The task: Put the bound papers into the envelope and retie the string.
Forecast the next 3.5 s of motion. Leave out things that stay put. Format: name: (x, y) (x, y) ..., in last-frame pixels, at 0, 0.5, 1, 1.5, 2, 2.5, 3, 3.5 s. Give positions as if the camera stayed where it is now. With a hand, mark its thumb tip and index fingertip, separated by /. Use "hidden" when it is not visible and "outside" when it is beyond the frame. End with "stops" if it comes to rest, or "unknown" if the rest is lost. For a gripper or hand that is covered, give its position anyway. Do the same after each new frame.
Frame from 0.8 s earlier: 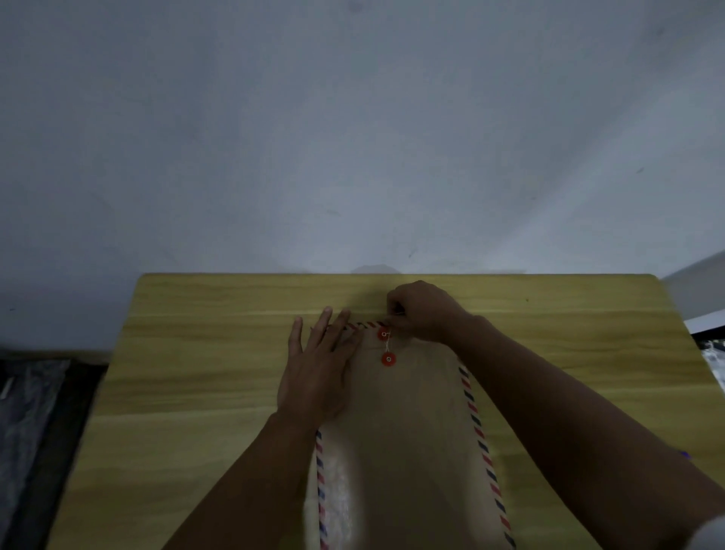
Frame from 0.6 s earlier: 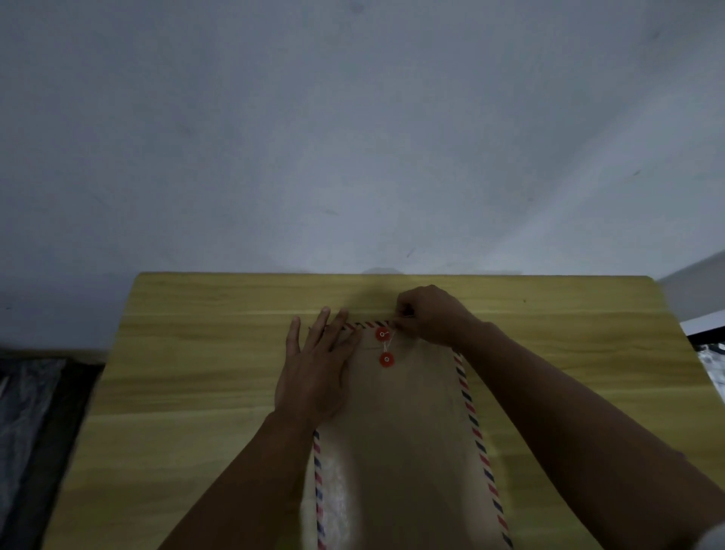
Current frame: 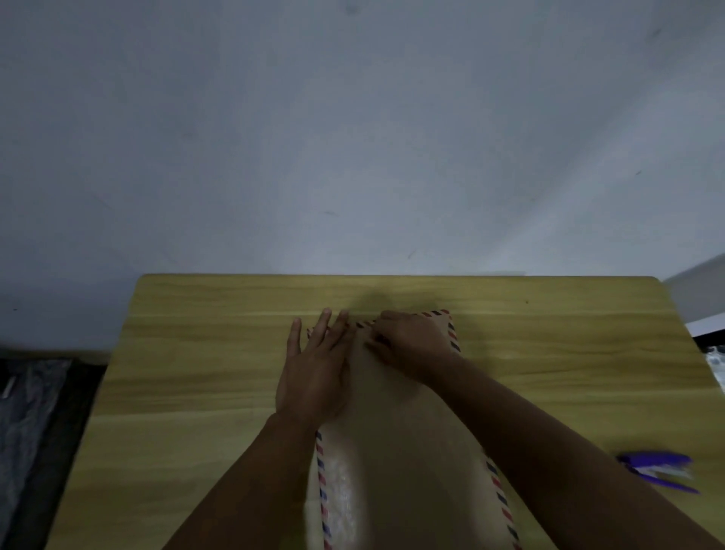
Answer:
brown envelope with striped border: (400, 433) (400, 433) (400, 433) (400, 433) (400, 433) (405, 450) (432, 467) (487, 434)
white envelope closure string: (385, 347) (383, 346) (384, 346) (384, 347) (384, 347) (390, 348) (418, 352) hidden
left hand: (341, 360)/(351, 326) (341, 360)/(350, 326) (341, 360)/(349, 327) (341, 362)/(350, 327) (341, 361)/(350, 327) (364, 393)/(354, 366) (450, 387)/(407, 365) (433, 322)/(449, 327)
right hand: (368, 338)/(376, 338) (403, 374)/(399, 361) (408, 370)/(413, 365) (406, 369)/(406, 366) (391, 385)/(394, 380) (442, 419)/(483, 382) (489, 426)/(475, 409) (475, 382)/(469, 334)

